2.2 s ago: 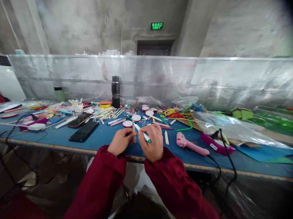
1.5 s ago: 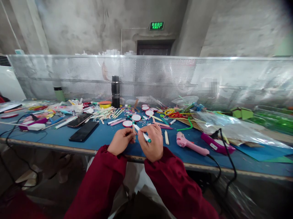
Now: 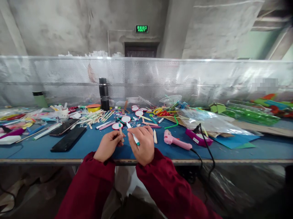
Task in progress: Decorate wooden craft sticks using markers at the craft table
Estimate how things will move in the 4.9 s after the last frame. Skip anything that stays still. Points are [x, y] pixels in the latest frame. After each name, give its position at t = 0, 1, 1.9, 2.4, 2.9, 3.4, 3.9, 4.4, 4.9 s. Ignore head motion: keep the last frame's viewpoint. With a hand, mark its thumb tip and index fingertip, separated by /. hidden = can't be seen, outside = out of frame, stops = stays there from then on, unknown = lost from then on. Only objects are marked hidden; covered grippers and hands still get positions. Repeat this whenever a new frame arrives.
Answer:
white marker with teal end: [134, 136] [144, 137] [143, 141] stops
cream marker: [155, 137] [155, 137] [155, 137] [163, 123] [134, 144] [131, 144] stops
right hand: [131, 133]/[129, 132] [147, 139]/[147, 135] [155, 133]/[156, 136] [158, 124]/[160, 125] [133, 139]/[133, 139] [130, 140]/[130, 141] stops

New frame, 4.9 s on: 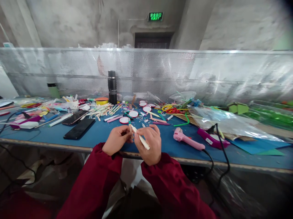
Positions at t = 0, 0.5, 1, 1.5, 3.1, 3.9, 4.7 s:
cream marker: [141, 138] [140, 139] [140, 138] [141, 139] hidden [177, 119] [177, 119]
pink marker: [161, 123] [161, 123] [161, 123] [161, 123] hidden [148, 141] [141, 138]

